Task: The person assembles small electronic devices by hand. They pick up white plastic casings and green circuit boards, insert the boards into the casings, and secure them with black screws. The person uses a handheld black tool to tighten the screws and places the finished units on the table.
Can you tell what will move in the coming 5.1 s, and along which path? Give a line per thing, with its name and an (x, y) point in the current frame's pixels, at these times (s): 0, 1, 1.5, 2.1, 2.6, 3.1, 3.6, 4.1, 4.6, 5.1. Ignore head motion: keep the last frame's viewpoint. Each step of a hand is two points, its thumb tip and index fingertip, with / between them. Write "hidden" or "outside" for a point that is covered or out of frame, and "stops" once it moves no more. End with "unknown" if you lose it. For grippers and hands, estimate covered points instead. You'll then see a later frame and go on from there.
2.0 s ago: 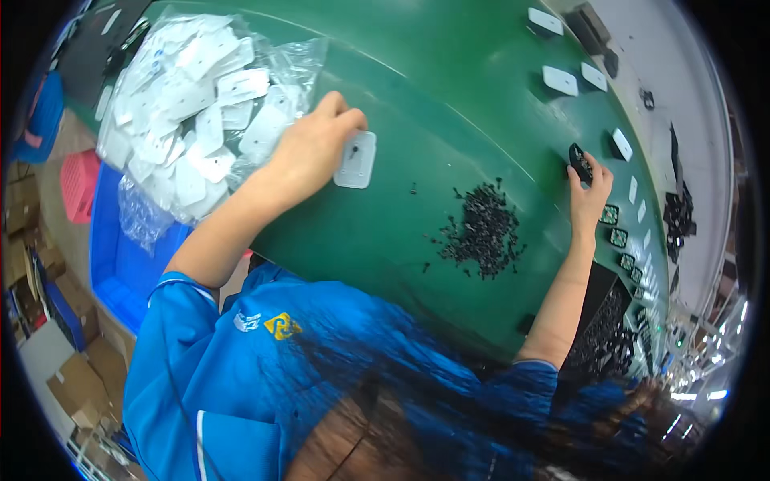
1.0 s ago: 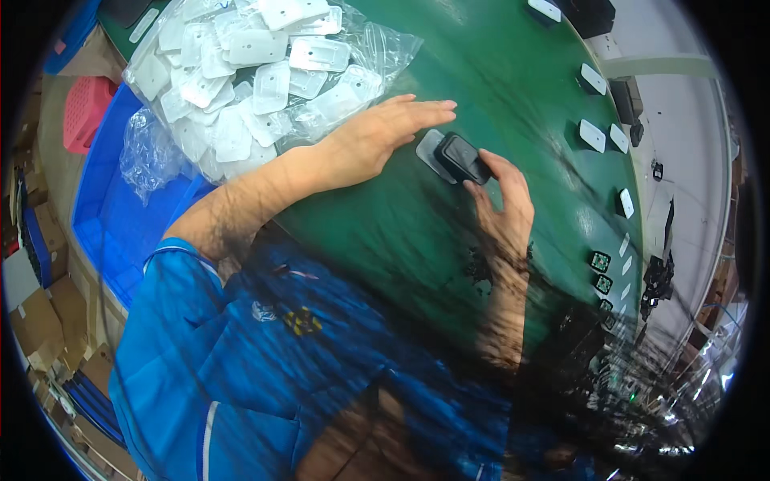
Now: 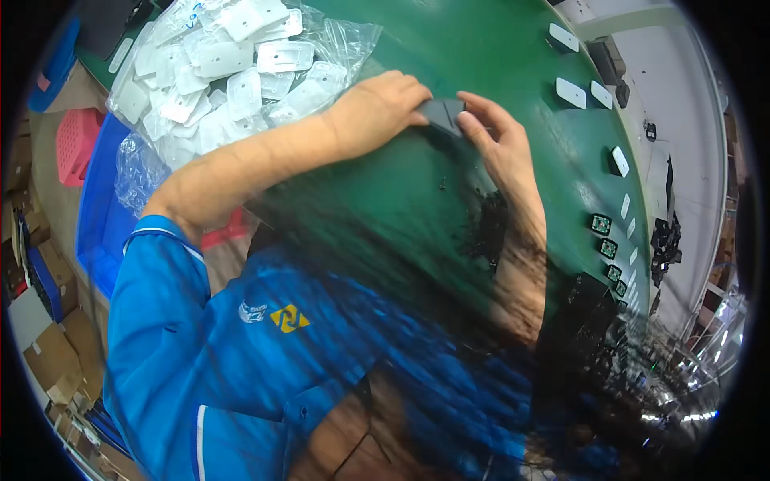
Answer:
white plastic cover: (440, 113) (467, 26) stops
black casing with circuit board: (448, 125) (468, 42) stops
white plastic cover: hidden hidden hidden hidden (270, 88) (430, 221) (443, 205) (428, 243) (414, 199) (436, 194)
small black pin: hidden hidden (437, 186) (450, 188) (449, 188) (460, 210) (455, 215) (451, 220) (440, 209) (429, 198)
left hand: (419, 121)/(426, 96) outside (296, 61)/(293, 39) (283, 69)/(268, 46) (264, 59)/(280, 32) (425, 237)/(442, 208) (430, 212)/(445, 188) (438, 224)/(451, 215) (410, 186)/(426, 170) (416, 194)/(423, 187)
right hand: (463, 116)/(463, 101) (454, 187)/(457, 184) (445, 192)/(446, 189) (452, 195)/(456, 187) (451, 196)/(455, 189) (463, 219)/(478, 205) (457, 220)/(469, 210) (453, 229)/(466, 218) (464, 226)/(467, 223) (438, 215)/(446, 209)

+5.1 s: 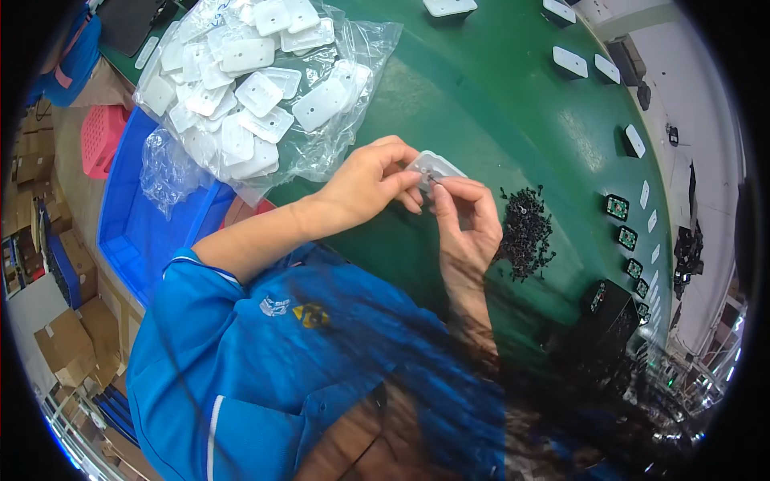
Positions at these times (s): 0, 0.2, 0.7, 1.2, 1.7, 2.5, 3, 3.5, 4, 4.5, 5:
white plastic cover: (437, 172) (443, 173) (448, 185) (441, 192) (451, 187) (440, 162) stops
black casing with circuit board: (616, 207) (616, 207) (616, 207) (616, 207) (616, 207) (581, 178) (475, 235) (475, 236) (479, 226) (561, 268) (577, 308)
small black pin: (430, 177) (435, 178) (439, 180) (443, 181) (446, 182) (440, 156) stops
left hand: (417, 172)/(424, 167) (420, 180)/(425, 179) (432, 196)/(434, 190) (433, 199)/(430, 198) (430, 166)/(437, 165) (438, 183)/(449, 126) (463, 228)/(485, 185) (466, 242)/(492, 191) (465, 234)/(487, 181) (468, 221)/(491, 170) (433, 159)/(451, 126)
right hand: (439, 192)/(446, 186) (442, 195)/(451, 192) (439, 200)/(449, 202) (443, 202)/(459, 194) (449, 195)/(460, 186) (563, 185)/(592, 168) (465, 231)/(493, 207) (478, 234)/(495, 223) (479, 234)/(492, 225) (542, 278)/(584, 270) (621, 257)/(640, 242)

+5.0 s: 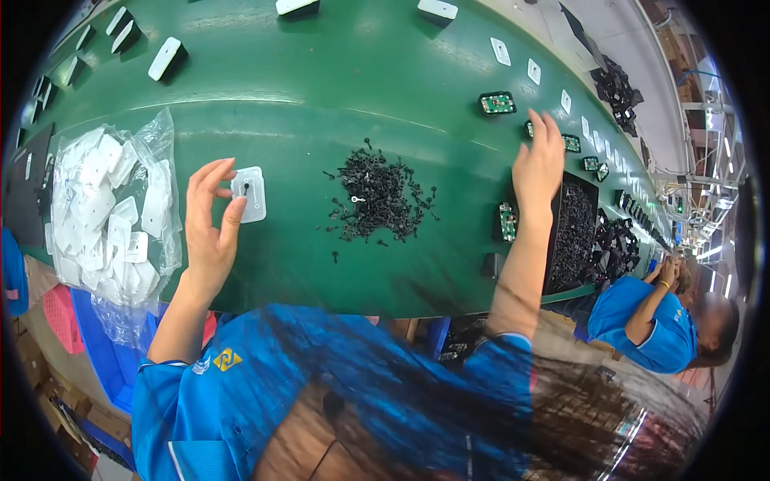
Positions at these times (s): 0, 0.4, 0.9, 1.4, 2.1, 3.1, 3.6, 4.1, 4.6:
white plastic cover: (248, 194) (248, 194) (248, 194) (248, 194) (258, 181) (265, 109) (269, 79) (258, 55) (199, 76)
black casing with circuit board: (497, 103) (445, 102) (304, 251) (283, 267) (284, 173) (240, 188) (266, 98) (262, 68) (203, 91)
small black pin: (245, 188) (245, 188) (245, 188) (245, 188) (257, 176) hidden hidden hidden hidden
small black pin: hidden hidden hidden hidden hidden hidden hidden (373, 137) (376, 120)
left hand: (238, 197)/(232, 161) (260, 203)/(262, 165) (301, 240)/(318, 200) (266, 236)/(308, 228) (252, 198)/(259, 160) (238, 209)/(241, 172) (251, 84)/(255, 77) (239, 58)/(222, 50) (131, 224)/(119, 209)
right hand: (527, 141)/(536, 113) (435, 118)/(464, 83) (332, 246)/(327, 235) (319, 280)/(305, 212) (310, 182)/(309, 144) (267, 187)/(252, 166) (363, 111)/(365, 97) (379, 142)/(385, 135) (381, 124)/(380, 117)

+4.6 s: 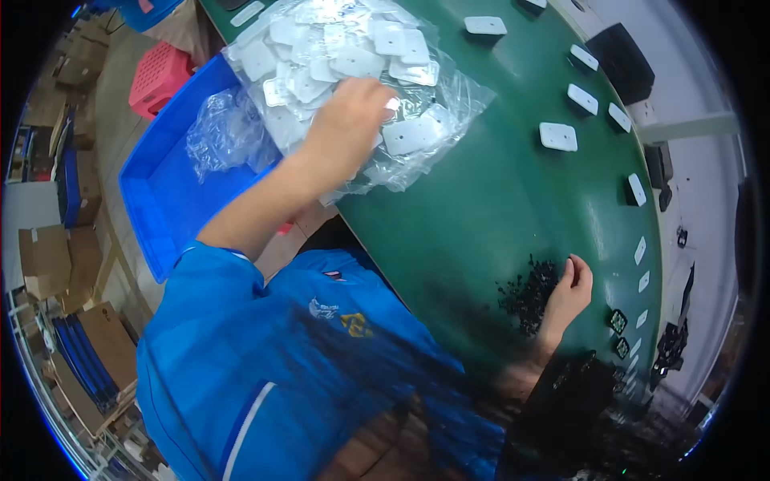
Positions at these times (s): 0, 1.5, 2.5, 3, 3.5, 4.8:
white plastic cover: (390, 108) (506, 270) (521, 258) (519, 263) (517, 267) (517, 274)
small black pin: (570, 256) (523, 268) hidden hidden hidden hidden
left hand: (388, 122)/(394, 98) (503, 265)/(521, 255) (505, 260)/(509, 256) (507, 267)/(504, 262) (496, 270)/(500, 266) (508, 275)/(507, 274)
right hand: (571, 262)/(573, 256) (521, 276)/(532, 277) (511, 273)/(527, 267) (517, 277)/(542, 278) (501, 280)/(511, 281) (519, 284)/(538, 277)

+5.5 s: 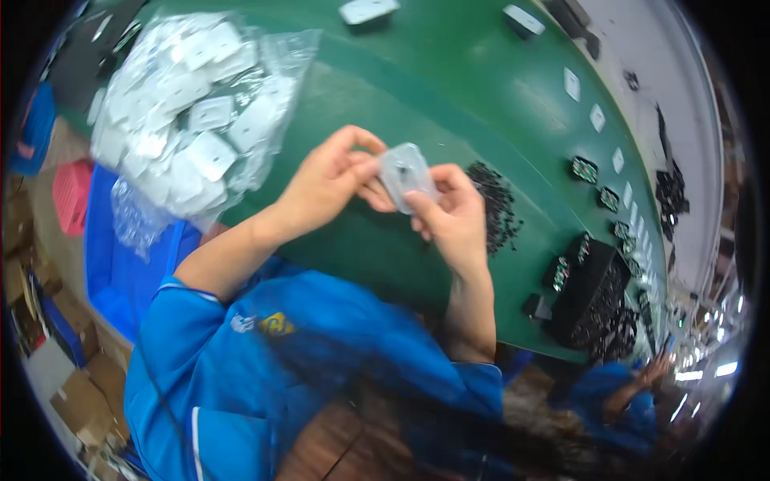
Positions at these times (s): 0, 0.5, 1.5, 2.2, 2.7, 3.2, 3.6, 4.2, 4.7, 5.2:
black casing with circuit board: (585, 170) (572, 155) (433, 119) (369, 142) (363, 137) (402, 115) (416, 42) (397, 34) (376, 26) (376, 26)
white plastic cover: (407, 177) (375, 149) (367, 139) hidden hidden (388, 104) (416, 27) (374, 12) stops
white plastic cover: hidden hidden hidden hidden hidden hidden hidden hidden (210, 117) (223, 99)
small black pin: (402, 171) (376, 143) (367, 138) hidden hidden hidden hidden hidden hidden hidden
left hand: (376, 161)/(385, 152) (364, 124)/(370, 116) (337, 141)/(353, 99) (334, 152)/(371, 131) (329, 150)/(362, 126) (372, 116)/(371, 87) (403, 25)/(392, 30) (399, 3)/outside (200, 119)/(202, 102) (220, 106)/(210, 90)
right hand: (404, 193)/(416, 183) (571, 165)/(581, 150) (453, 141)/(460, 102) (401, 163)/(387, 134) (391, 157)/(378, 126) (419, 109)/(422, 87) (547, 162)/(543, 151) (451, 171)/(461, 160) (447, 157)/(451, 155) (450, 149)/(454, 147)

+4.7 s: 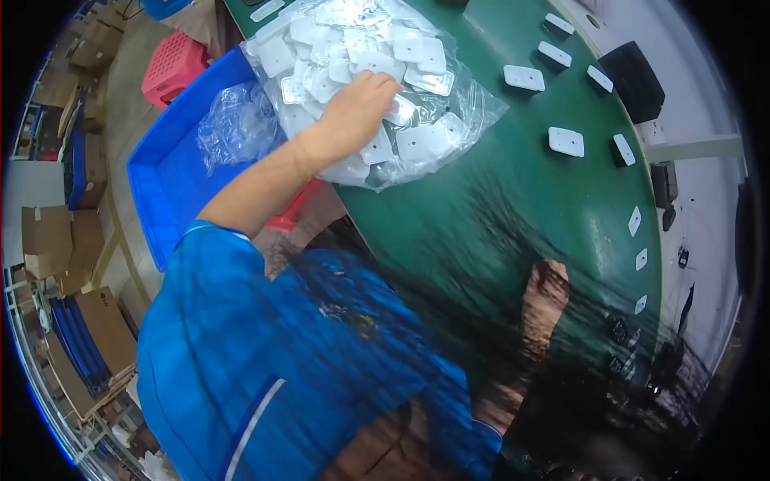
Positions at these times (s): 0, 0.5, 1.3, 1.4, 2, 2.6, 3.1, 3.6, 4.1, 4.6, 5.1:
white plastic cover: (399, 111) (427, 109) (498, 276) (496, 277) (516, 268) (510, 271) (506, 274) (507, 284) (500, 211) stops
black casing with circuit board: (620, 331) (620, 331) (620, 331) (620, 331) (620, 331) (620, 331) (620, 331) (620, 331) (618, 319) (598, 263) (558, 246)
small black pin: hidden (550, 263) (509, 281) (508, 283) (506, 272) (504, 273) (501, 277) (500, 282) (502, 207) (501, 208) (504, 213)
left hand: (389, 105)/(401, 93) (421, 113)/(421, 92) (496, 282)/(507, 275) (493, 280)/(507, 276) (492, 272)/(500, 264) (493, 271)/(498, 264) (494, 277)/(494, 268) (494, 278)/(499, 274) (504, 186)/(512, 189) (484, 235)/(507, 199) (481, 213)/(516, 202)
right hand: (537, 266)/(541, 266) (549, 265)/(552, 265) (506, 290)/(513, 282) (506, 290)/(513, 287) (506, 279)/(513, 283) (520, 283)/(532, 286) (504, 286)/(518, 287) (502, 286)/(510, 283) (613, 319)/(626, 313) (577, 254)/(583, 252) (541, 256)/(561, 238)

